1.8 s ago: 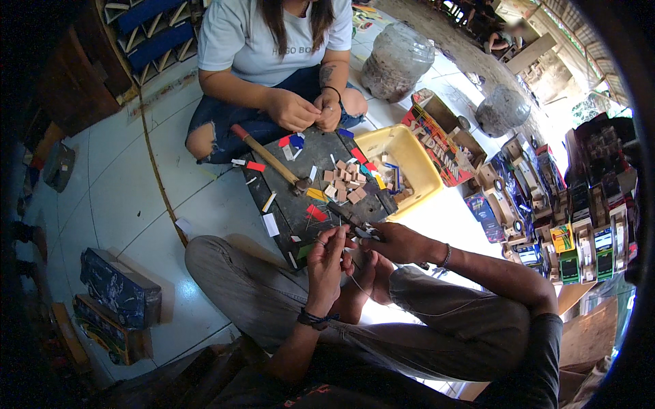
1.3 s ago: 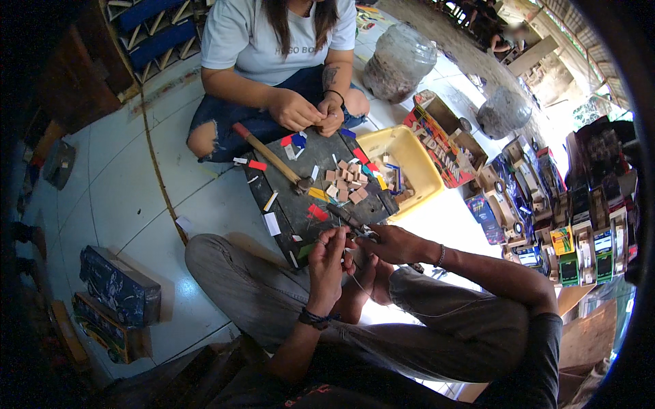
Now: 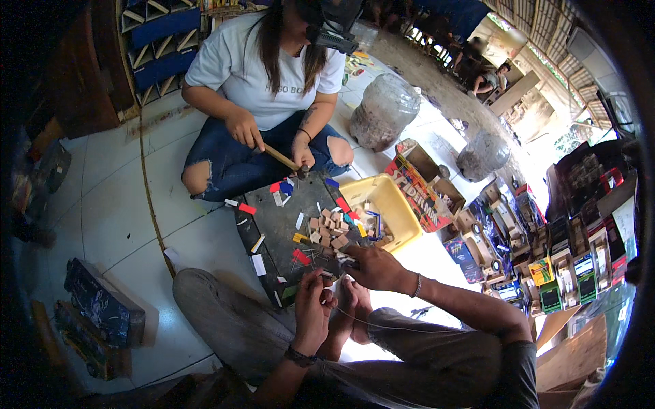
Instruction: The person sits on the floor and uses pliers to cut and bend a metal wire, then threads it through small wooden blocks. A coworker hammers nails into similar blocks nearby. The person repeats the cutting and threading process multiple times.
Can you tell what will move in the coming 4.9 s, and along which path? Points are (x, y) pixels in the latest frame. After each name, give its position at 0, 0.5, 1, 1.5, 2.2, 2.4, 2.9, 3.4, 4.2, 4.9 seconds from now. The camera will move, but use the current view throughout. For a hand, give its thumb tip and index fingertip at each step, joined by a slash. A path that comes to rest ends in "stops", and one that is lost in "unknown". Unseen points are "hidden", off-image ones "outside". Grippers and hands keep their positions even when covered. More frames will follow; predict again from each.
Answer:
metal cutting pliers: (343, 260) (347, 254) (349, 262) (341, 271) (339, 275) (340, 276) (338, 275) (337, 273) (337, 274) (331, 276)
long thin metal wire: (370, 323) (378, 321) (365, 334) stops
left hand: (318, 279)/(320, 269) (321, 280)/(301, 252) (305, 274)/(302, 255) (307, 273)/(310, 263) (315, 276)/(315, 267) stops
right hand: (343, 272)/(347, 252) (345, 255)/(359, 274) (362, 284)/(359, 271) (353, 285)/(354, 278) (351, 293)/(346, 277) (351, 294)/(345, 274) (349, 292)/(343, 273) (348, 290)/(348, 274) (346, 298)/(350, 287) (342, 295)/(350, 290)

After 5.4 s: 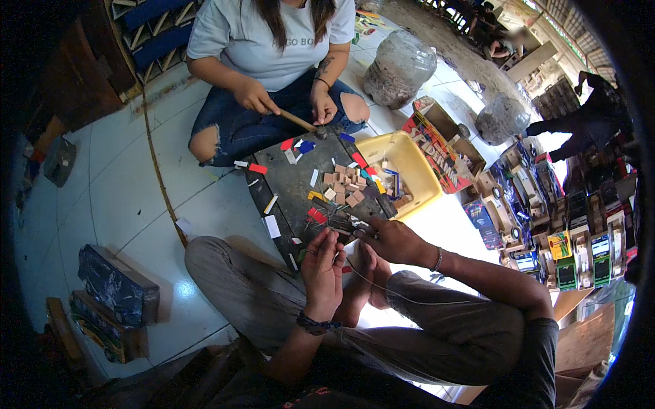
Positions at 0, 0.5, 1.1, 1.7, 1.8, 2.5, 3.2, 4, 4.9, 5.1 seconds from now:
metal cutting pliers: (358, 229) (360, 237) (346, 227) (367, 215) (367, 224) (360, 228) (357, 230) (357, 225) (372, 222) (364, 236)
left hand: (329, 239)/(328, 231) (323, 238)/(319, 228) (328, 236)/(318, 215) (339, 238)/(334, 221) (339, 237)/(335, 221) (347, 241)/(349, 229) (344, 241)/(350, 234) (344, 242)/(352, 236) (339, 238)/(348, 229) (339, 238)/(349, 232)
right hand: (361, 238)/(368, 228) (372, 251)/(382, 259) (359, 266)/(356, 248) (377, 235)/(376, 224) (375, 240)/(376, 231) (370, 247)/(366, 223) (362, 248)/(363, 236) (371, 241)/(378, 224) (380, 235)/(384, 242) (372, 248)/(377, 245)

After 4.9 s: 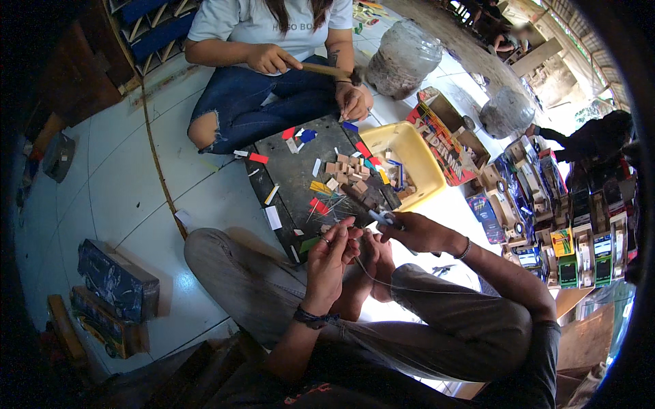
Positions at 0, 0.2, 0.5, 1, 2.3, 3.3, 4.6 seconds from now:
metal cutting pliers: (376, 214) (367, 228) (367, 231) (368, 234) (368, 237) (367, 237) (351, 238)
long thin metal wire: (387, 284) (387, 286) (389, 292) (389, 293) (390, 294) (390, 292) (358, 266)
left hand: (342, 230)/(352, 220) (342, 230)/(352, 224) (345, 231)/(356, 227) (348, 232)/(358, 234) (348, 233)/(358, 235) (347, 232)/(356, 236) (338, 233)/(334, 212)
right hand: (384, 227)/(387, 235) (376, 241)/(380, 238) (373, 243)/(377, 240) (374, 248)/(379, 243) (378, 252)/(378, 243) (371, 251)/(377, 244) (357, 261)/(349, 232)

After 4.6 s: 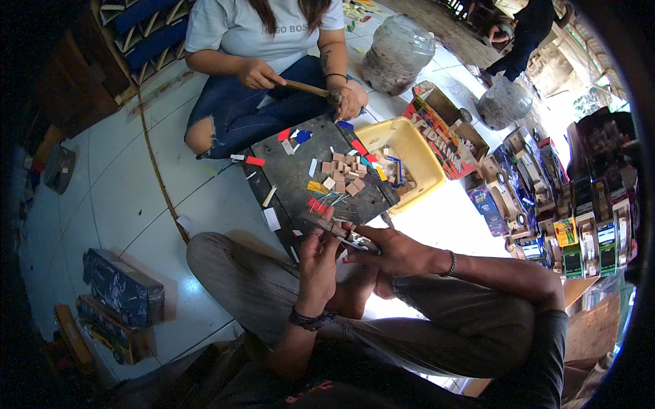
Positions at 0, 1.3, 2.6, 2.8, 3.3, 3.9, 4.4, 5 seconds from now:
metal cutting pliers: (349, 236) (370, 226) (368, 227) (364, 226) (361, 211) (364, 224) (355, 235) (346, 238)
long thin metal wire: (358, 264) (377, 256) (378, 260) (378, 259) (377, 257) (348, 242) (330, 238) (312, 226)
left hand: (336, 232)/(332, 211) (356, 237)/(361, 227) (352, 235)/(356, 229) (352, 235)/(357, 231) (346, 232)/(353, 227) (312, 226)/(316, 215) (307, 222)/(307, 210) (298, 216)/(299, 200)
right hand: (356, 259)/(347, 231) (377, 242)/(377, 236) (370, 242)/(376, 239) (366, 243)/(369, 229) (371, 223)/(370, 203) (368, 243)/(371, 249) (361, 260)/(361, 239) (350, 261)/(343, 229)

